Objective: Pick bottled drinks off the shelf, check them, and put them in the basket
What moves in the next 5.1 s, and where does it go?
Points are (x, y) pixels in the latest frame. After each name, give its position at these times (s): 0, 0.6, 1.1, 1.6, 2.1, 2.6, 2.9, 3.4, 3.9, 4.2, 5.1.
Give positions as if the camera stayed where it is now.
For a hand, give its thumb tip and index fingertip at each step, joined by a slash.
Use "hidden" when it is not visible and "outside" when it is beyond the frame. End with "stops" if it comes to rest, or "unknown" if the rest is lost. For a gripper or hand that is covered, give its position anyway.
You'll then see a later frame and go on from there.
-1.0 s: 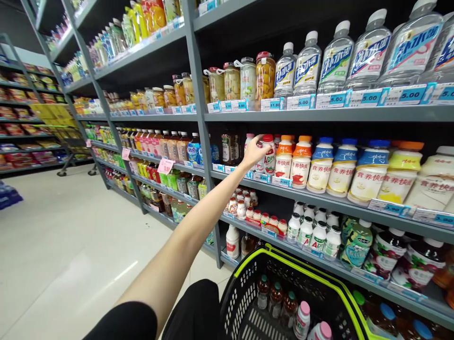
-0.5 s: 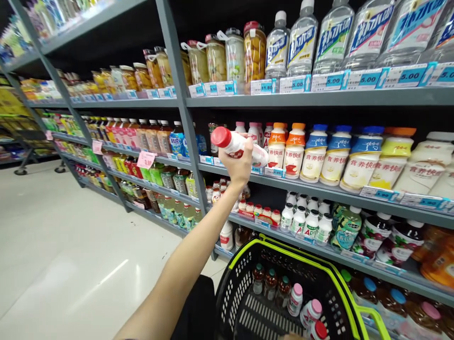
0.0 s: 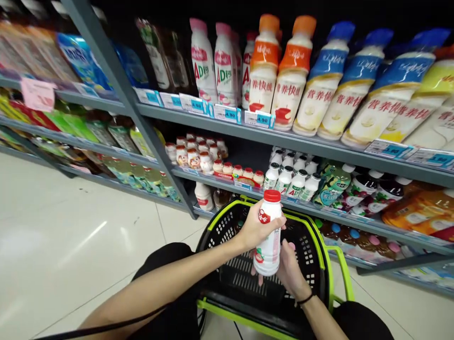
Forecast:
white AD milk bottle with red cap: (268, 234) (275, 242) (276, 244) (274, 243) (274, 243) (274, 243) (274, 244) (273, 243) (274, 246) (268, 244) (263, 257)
left hand: (293, 224)/(281, 210) (279, 245)/(289, 217) (285, 252)/(289, 222) (283, 250)/(286, 215) (280, 248)/(283, 218) (282, 249)/(282, 220) (282, 248)/(282, 219) (282, 248)/(283, 219) (284, 249)/(283, 219) (286, 241)/(277, 222) (283, 252)/(273, 234)
right hand: (278, 240)/(255, 248) (287, 243)/(258, 248) (288, 243)/(263, 250) (286, 243)/(265, 257) (287, 245)/(266, 250) (286, 244)/(264, 252) (287, 245)/(264, 252) (286, 244)/(265, 254) (286, 246)/(259, 252) (297, 283)/(299, 288) (363, 289)/(368, 291)

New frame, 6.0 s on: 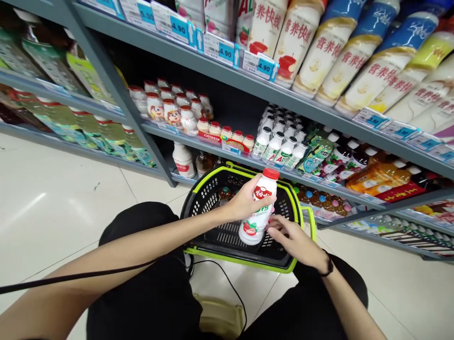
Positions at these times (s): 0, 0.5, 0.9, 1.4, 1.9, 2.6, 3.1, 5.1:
white AD milk bottle with red cap: (259, 207) (246, 199) (248, 196) (252, 195) (252, 195) (253, 191) (262, 186) (262, 178)
left hand: (279, 202)/(271, 187) (262, 186)/(254, 179) (264, 186)/(257, 179) (269, 190)/(261, 178) (270, 189)/(262, 177) (264, 178)/(259, 170) (261, 168)/(253, 162) (266, 171)/(265, 164)
right hand: (266, 230)/(263, 225) (238, 221)/(239, 212) (239, 220)/(238, 210) (242, 218)/(243, 209) (243, 219)/(243, 209) (252, 213)/(248, 203) (273, 193)/(250, 206) unknown

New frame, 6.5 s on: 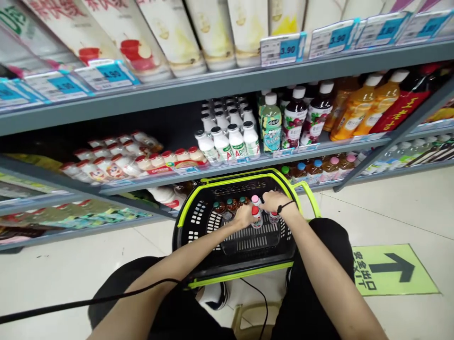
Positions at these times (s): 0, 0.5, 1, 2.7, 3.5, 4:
white AD milk bottle with red cap: (256, 217) (257, 218) (259, 219) hidden (223, 218) (223, 218)
orange and white Nutri-Express bottle with orange cap: (77, 36) (77, 36) (77, 36) outside (191, 203) (198, 212)
right hand: (262, 209)/(265, 203) (260, 205)/(262, 203) (259, 211)/(260, 210) unknown

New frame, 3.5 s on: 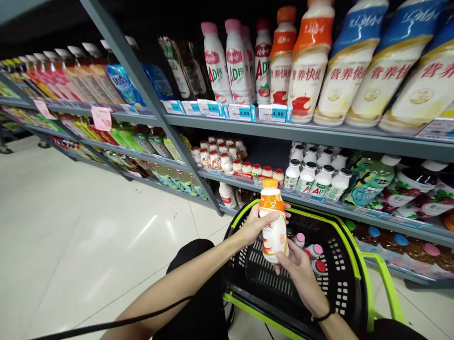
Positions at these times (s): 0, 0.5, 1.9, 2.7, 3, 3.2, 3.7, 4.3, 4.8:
orange and white Nutri-Express bottle with orange cap: (272, 221) (276, 233) (290, 236) (281, 227) (275, 228) (275, 230) (274, 236) (275, 240) (275, 239)
left hand: (282, 215)/(285, 207) (287, 241)/(290, 224) (278, 216)/(280, 205) (279, 217)/(281, 201) (273, 210)/(273, 202) (269, 207)/(275, 203) (260, 201)/(279, 210) (257, 208)/(281, 219) (258, 208)/(280, 219)
right hand: (276, 253)/(272, 241) (267, 268)/(271, 247) (305, 251)/(276, 265) (281, 256)/(291, 238) (276, 259)/(289, 237) (274, 263)/(290, 233) (269, 271)/(287, 236) stops

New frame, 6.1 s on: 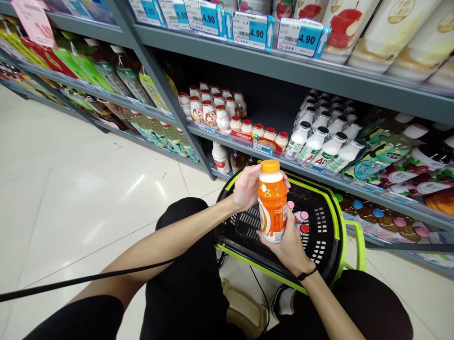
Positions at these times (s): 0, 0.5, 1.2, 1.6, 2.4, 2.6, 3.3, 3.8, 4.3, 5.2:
orange and white Nutri-Express bottle with orange cap: (272, 201) (272, 201) (282, 198) (284, 200) (285, 189) (283, 189) (284, 185) (284, 185) (281, 184) (277, 188)
left hand: (263, 164)/(285, 181) (262, 164)/(285, 179) (275, 169)/(288, 172) (280, 174)/(285, 170) (273, 163)/(278, 162) (274, 163)/(279, 161) (270, 157)/(280, 158) (270, 158)/(280, 160) (265, 158)/(279, 154) (247, 143)/(279, 151)
right hand: (261, 231)/(282, 202) (261, 231)/(281, 202) (271, 245)/(276, 212) (288, 251)/(271, 228) (302, 213)/(278, 212) (302, 216)/(276, 216) (304, 210)/(280, 210) (306, 211)/(281, 210) (298, 214)/(283, 206) (292, 219)/(317, 203)

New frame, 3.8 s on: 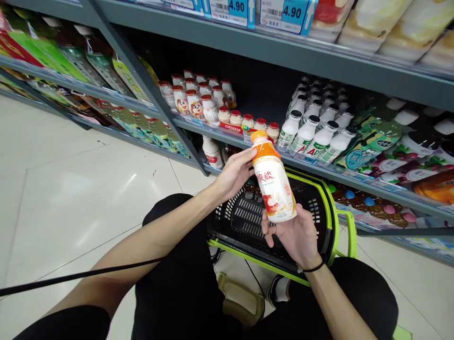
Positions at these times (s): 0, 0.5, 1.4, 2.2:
orange and white Nutri-Express bottle with orange cap: (273, 178) (270, 176) (266, 180) (264, 180)
left hand: (258, 149)/(270, 151) (252, 149)/(268, 144) (231, 133)/(267, 142) (228, 132)/(264, 142)
right hand: (296, 203)/(271, 203) (288, 207)/(274, 199) (283, 212)/(307, 195) (273, 213)/(290, 192)

